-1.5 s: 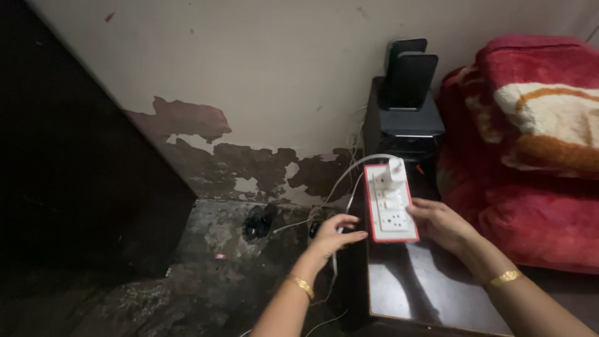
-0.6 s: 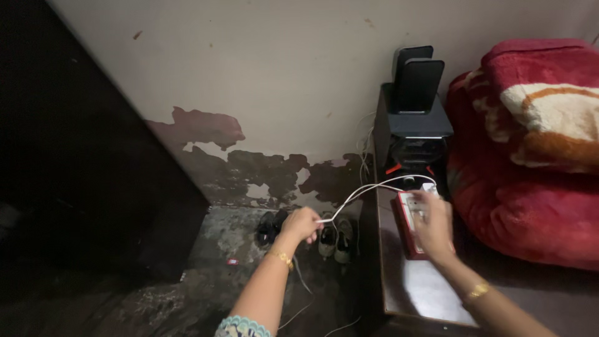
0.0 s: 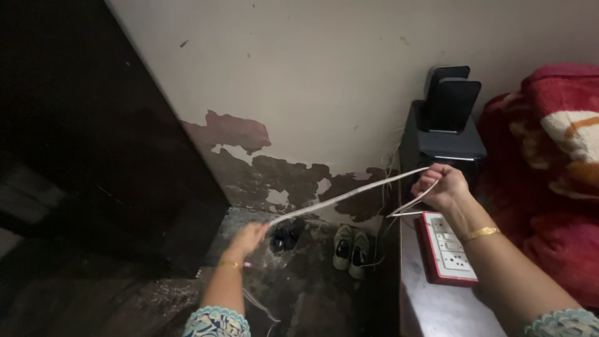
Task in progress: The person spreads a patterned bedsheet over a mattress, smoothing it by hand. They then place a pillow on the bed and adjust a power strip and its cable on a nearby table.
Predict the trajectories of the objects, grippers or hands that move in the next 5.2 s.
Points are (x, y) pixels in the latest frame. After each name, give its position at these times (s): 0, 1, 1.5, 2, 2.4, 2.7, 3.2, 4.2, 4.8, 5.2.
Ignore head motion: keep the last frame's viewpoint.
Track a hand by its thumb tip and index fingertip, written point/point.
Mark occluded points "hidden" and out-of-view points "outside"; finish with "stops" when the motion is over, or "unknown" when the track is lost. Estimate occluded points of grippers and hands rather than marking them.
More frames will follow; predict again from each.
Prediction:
white power cable: (351, 194) (368, 192) (347, 171) (194, 106) (238, 96) (164, 85) (297, 116) (321, 66) (365, 76) (326, 47)
left hand: (278, 219)/(274, 228) (319, 220)/(312, 223) (289, 186)/(288, 195) (339, 159)/(333, 165) (294, 181)/(293, 182) (346, 168)/(343, 163) (310, 165)/(305, 167) (360, 153)/(358, 147) (339, 168)/(335, 169) (378, 115)/(380, 127)
right hand: (429, 165)/(433, 170) (357, 176)/(348, 180) (405, 148)/(408, 156) (347, 156)/(338, 171) (447, 140)/(441, 141) (352, 160)/(343, 166) (414, 155)/(405, 163) (369, 141)/(363, 144) (407, 122)/(396, 128) (392, 122)/(384, 140)

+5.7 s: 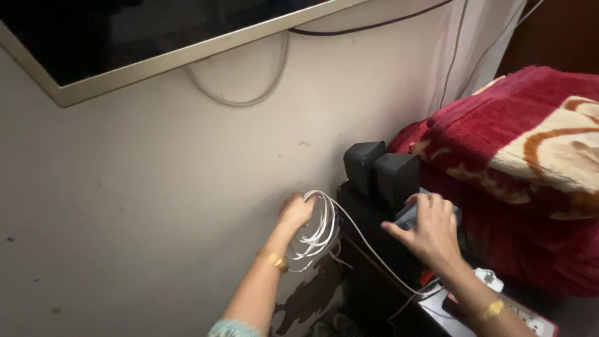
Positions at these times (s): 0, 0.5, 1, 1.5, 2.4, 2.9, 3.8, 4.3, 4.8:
white power cable: (316, 229) (329, 238) (362, 249) (322, 215) (331, 212) stops
small black speaker: (362, 163) (362, 163) (362, 163) (362, 163) (388, 148) (370, 161) (362, 159) stops
left hand: (316, 196)/(308, 209) (325, 189)/(325, 192) (360, 167)/(356, 174) (353, 169)/(352, 165) (395, 150)/(381, 132) (365, 155)/(356, 141) (421, 207)/(399, 172) (442, 245)/(438, 212) (508, 298)/(513, 249)
right hand: (389, 228)/(412, 205) (397, 244)/(429, 197) (412, 256)/(441, 205) (401, 246)/(431, 190) (397, 241)/(429, 189) (398, 241)/(430, 191) (410, 236)/(434, 198) (546, 282)/(542, 283) outside

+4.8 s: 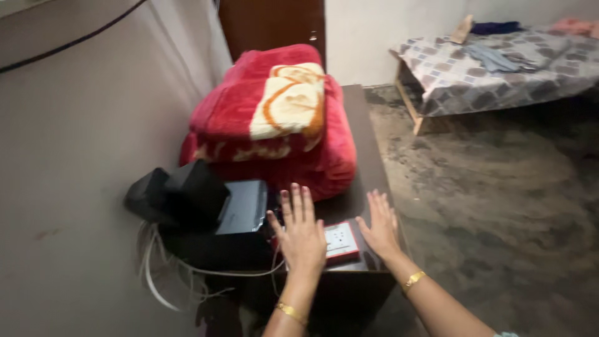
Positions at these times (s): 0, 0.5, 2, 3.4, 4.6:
patterned pillow: (533, 53) (533, 53) (533, 53) (533, 53) (548, 38)
left hand: (321, 219)/(302, 187) (526, 246)/(525, 192) outside (545, 37)/(537, 27) (558, 42)/(555, 38)
right hand: (358, 218)/(371, 193) (566, 240)/outside outside (549, 34)/(557, 21) (555, 32)/(555, 36)

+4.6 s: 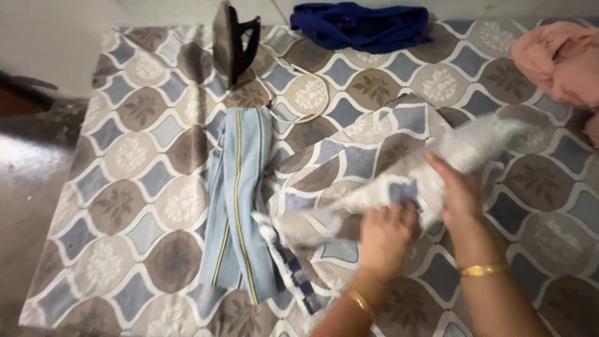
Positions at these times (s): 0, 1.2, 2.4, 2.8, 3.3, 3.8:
patterned pillow: (393, 192) hidden (432, 172) (414, 165) (347, 150) (347, 150)
light blue striped pants: (239, 201) (239, 201) (239, 201) (239, 201) (240, 197) (255, 173)
left hand: (406, 229)/(407, 203) (329, 127)/(382, 80) (384, 193)/(363, 168) (376, 190)/(363, 163) (256, 205)/(256, 202) (258, 236)/(252, 217)
right hand: (434, 162)/(441, 157) outside (457, 194)/(478, 171) (458, 189)/(483, 171) (244, 183)/(253, 156) (290, 128)/(293, 127)

